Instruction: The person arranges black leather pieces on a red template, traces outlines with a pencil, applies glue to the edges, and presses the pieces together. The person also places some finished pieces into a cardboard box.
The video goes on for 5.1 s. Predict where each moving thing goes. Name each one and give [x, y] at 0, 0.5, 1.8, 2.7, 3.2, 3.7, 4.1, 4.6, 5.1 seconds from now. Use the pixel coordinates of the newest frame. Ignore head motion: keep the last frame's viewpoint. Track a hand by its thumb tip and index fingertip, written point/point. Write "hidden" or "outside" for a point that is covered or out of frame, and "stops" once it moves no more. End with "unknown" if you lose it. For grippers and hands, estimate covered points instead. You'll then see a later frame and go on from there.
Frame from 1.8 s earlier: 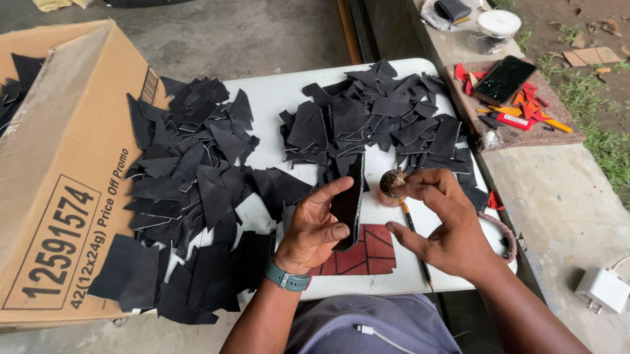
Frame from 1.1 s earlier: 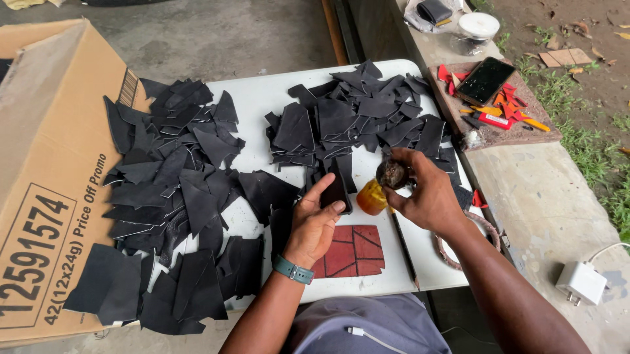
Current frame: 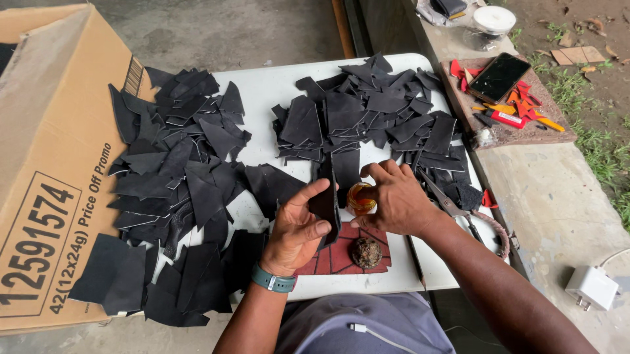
triangular black leather piece: [325, 205] [334, 204] [341, 192] [346, 208] [357, 241] [359, 241] [349, 216] [361, 236] [364, 240]
left hand: [327, 226]/[327, 183] [333, 226]/[336, 184] [342, 221]/[342, 166] [343, 234]/[348, 191] [343, 264]/[360, 215] [344, 263]/[363, 213] [337, 243]/[348, 193] [349, 258]/[365, 213] [350, 259]/[369, 216]
right hand: [357, 230]/[365, 199] [368, 233]/[366, 201] [363, 297]/[356, 250] [374, 310]/[357, 260] [395, 250]/[390, 199] [403, 243]/[401, 196] [365, 302]/[351, 254] [390, 267]/[379, 226] [394, 252]/[388, 212]

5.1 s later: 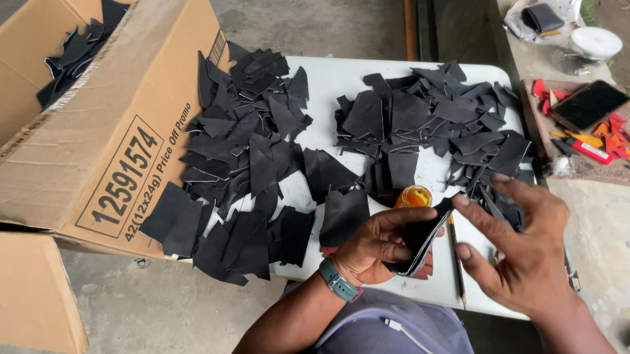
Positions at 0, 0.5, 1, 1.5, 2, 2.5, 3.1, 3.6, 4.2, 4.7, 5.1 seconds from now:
triangular black leather piece: [421, 236] [417, 221] [476, 230] [602, 256] [495, 230] [292, 172] [305, 238] [342, 238] [344, 230] [348, 233] [348, 233]
squarish black leather piece: [344, 216] [344, 216] [344, 216] [344, 216] [344, 216] [344, 216] [338, 217] [386, 173] [425, 168] [316, 186] [318, 216]
left hand: [404, 252]/[429, 214] [406, 244]/[422, 203] [463, 247]/[484, 212] [593, 256]/[605, 240] [475, 236]/[484, 215] [286, 186]/[284, 164] [300, 243]/[297, 229] [336, 242]/[332, 223] [335, 222]/[330, 201] [309, 196]/[303, 181] [315, 228]/[299, 203]
right hand: [456, 253]/[457, 212] [424, 302]/[418, 258] [548, 251]/[557, 210] outside [606, 223]/outside [468, 214]/[520, 155] [354, 217]/[340, 167] [411, 163]/[414, 104] [475, 152]/[490, 128] [381, 195]/[419, 130] [344, 271]/[365, 190]

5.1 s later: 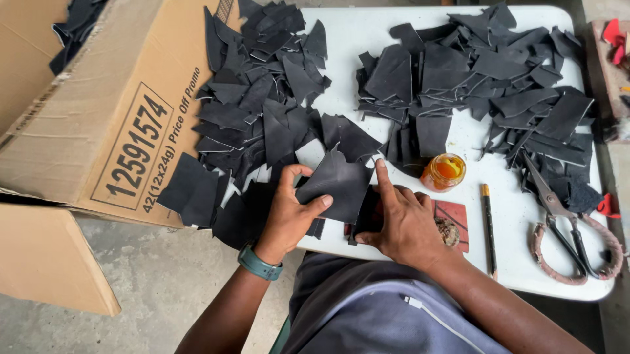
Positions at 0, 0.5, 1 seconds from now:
small glass glue jar: [444, 172] [444, 172] [463, 175]
squarish black leather piece: [337, 186] [339, 196] [347, 201]
left hand: [330, 200]/[315, 173] [338, 216]/[323, 177] [359, 188]/[348, 169]
right hand: [360, 244]/[389, 160] [371, 239]/[410, 156] [445, 188]/[504, 118]

